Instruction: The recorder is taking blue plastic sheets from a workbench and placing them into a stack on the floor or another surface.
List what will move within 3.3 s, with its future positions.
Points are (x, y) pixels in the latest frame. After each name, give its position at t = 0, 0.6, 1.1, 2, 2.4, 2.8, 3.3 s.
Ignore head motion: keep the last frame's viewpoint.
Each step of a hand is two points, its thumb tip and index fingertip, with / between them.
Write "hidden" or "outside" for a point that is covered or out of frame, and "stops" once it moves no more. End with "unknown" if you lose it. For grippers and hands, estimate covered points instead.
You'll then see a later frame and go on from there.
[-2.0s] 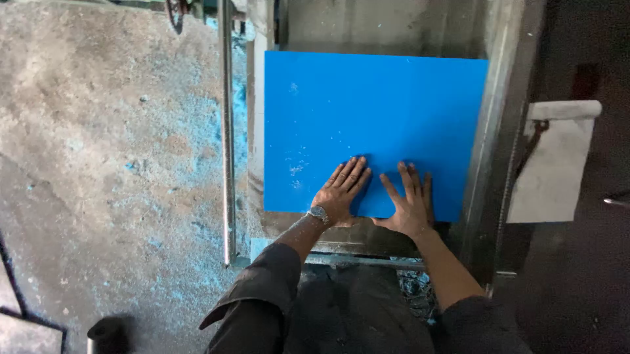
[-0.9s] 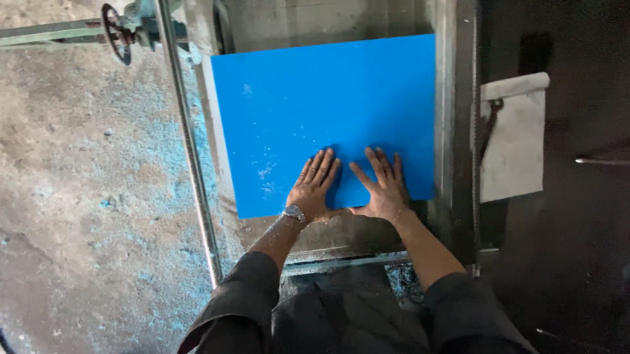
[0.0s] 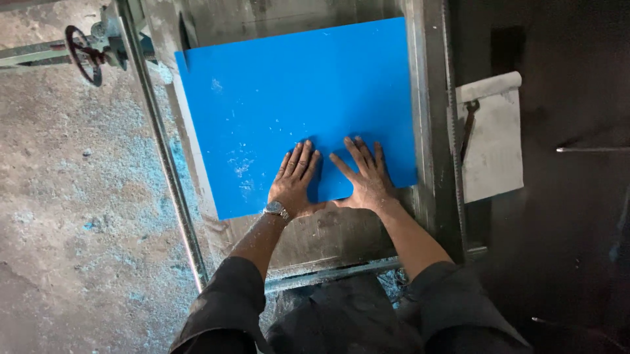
blue rectangular plastic sheet: (302, 120) (282, 101) (281, 82) (282, 32) (288, 8) outside outside
left hand: (324, 206)/(316, 150) (318, 190)/(316, 128) (316, 174)/(315, 111) (310, 148)/(310, 79) (312, 134)/(308, 64) (308, 123)/(305, 48) (306, 110)/(304, 30)
right hand: (336, 201)/(332, 155) (331, 185)/(328, 138) (330, 171)/(325, 122) (326, 144)/(322, 90) (323, 133)/(320, 76) (322, 119)/(315, 58) (320, 103)/(315, 42)

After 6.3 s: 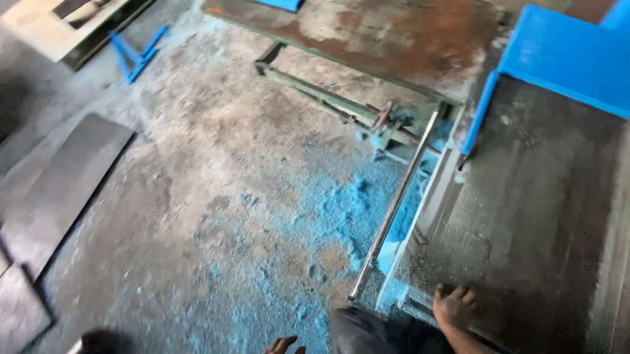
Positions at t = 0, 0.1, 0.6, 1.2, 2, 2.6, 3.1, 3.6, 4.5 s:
blue rectangular plastic sheet: (576, 61) (576, 61) (576, 61) (576, 61) (576, 61) (576, 61) hidden hidden outside
narrow blue plastic strip: (479, 113) (479, 113) (479, 113) (479, 113) (432, 57) (403, 21) outside hidden hidden
left hand: (298, 340)/(292, 330) (297, 326)/(292, 316) (262, 210)/(261, 202) (335, 75)/(345, 64) (352, 30)/(348, 36) (390, 2)/outside outside outside outside
right hand: (439, 288)/(465, 286) (428, 285)/(458, 280) (405, 257)/(423, 265) (348, 66)/(338, 47) (493, 68)/(502, 75) outside (382, 24)/(394, 38) (369, 23)/(372, 35) (360, 14)/(360, 25)

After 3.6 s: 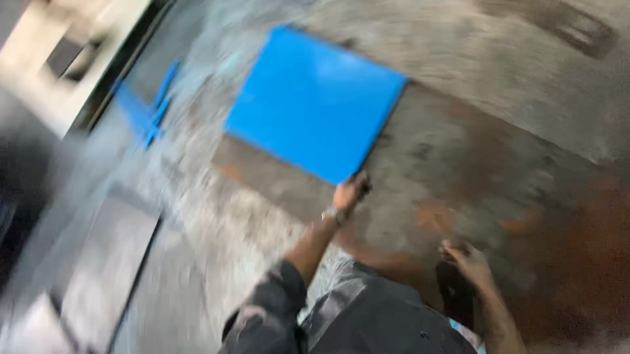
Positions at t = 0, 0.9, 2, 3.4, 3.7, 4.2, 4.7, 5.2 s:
blue rectangular plastic sheet: hidden (601, 110) (499, 216) (277, 196) (276, 156) (272, 132) (255, 138) (261, 138)
left hand: (362, 174)/(365, 182) (503, 95)/(462, 96) (456, 234)/(441, 228) (187, 198)/(191, 207) (191, 161)/(196, 171) (190, 145)/(185, 141) (178, 153)/(180, 150) (181, 149)/(180, 144)
right hand: (446, 244)/(448, 245) (440, 258)/(436, 257) (580, 252)/(600, 257) (355, 213)/(355, 226) (349, 178)/(349, 204) (334, 157)/(359, 173) (304, 166)/(328, 181) (314, 169)/(336, 186)

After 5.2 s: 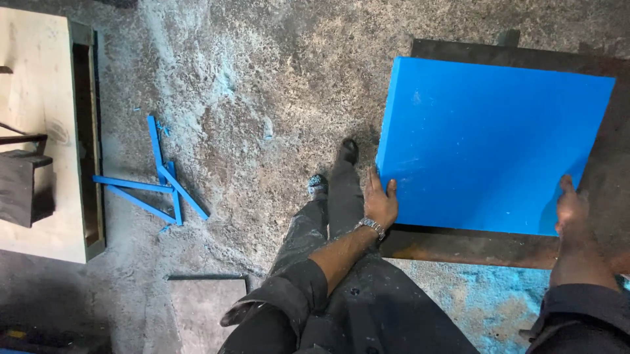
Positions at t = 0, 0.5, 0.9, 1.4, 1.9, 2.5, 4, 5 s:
blue rectangular plastic sheet: (490, 148) (477, 154) (426, 123) (380, 19) outside outside outside outside
left hand: (393, 180)/(370, 168) (368, 172)/(369, 159) (325, 99)/(315, 107) outside outside outside outside outside
right hand: (566, 178)/(581, 189) (567, 187)/(571, 206) (519, 172)/(490, 172) (447, 136)/(429, 139) outside outside outside outside

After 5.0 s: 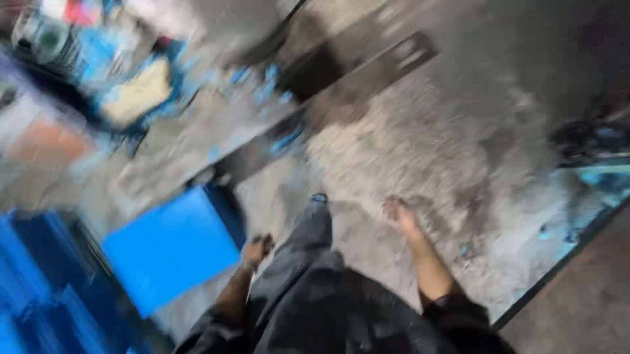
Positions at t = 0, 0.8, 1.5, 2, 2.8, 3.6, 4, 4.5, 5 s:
left hand: (270, 234)/(272, 241) (452, 15)/(446, 23) outside outside outside outside outside outside outside
right hand: (396, 200)/(387, 199) (497, 151)/(483, 161) outside outside outside outside outside outside outside

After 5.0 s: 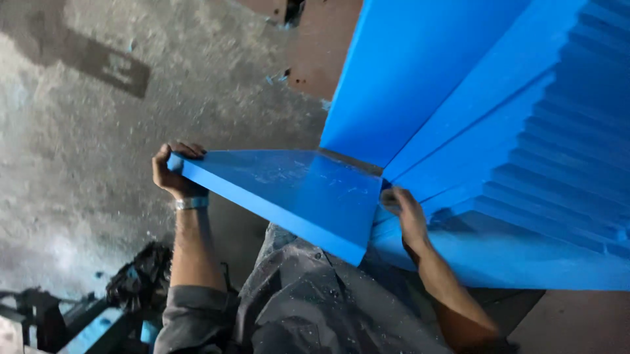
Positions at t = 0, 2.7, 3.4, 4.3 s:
long blue plastic sheet: (300, 195) outside outside outside
right hand: (398, 196)/(383, 206) outside outside outside

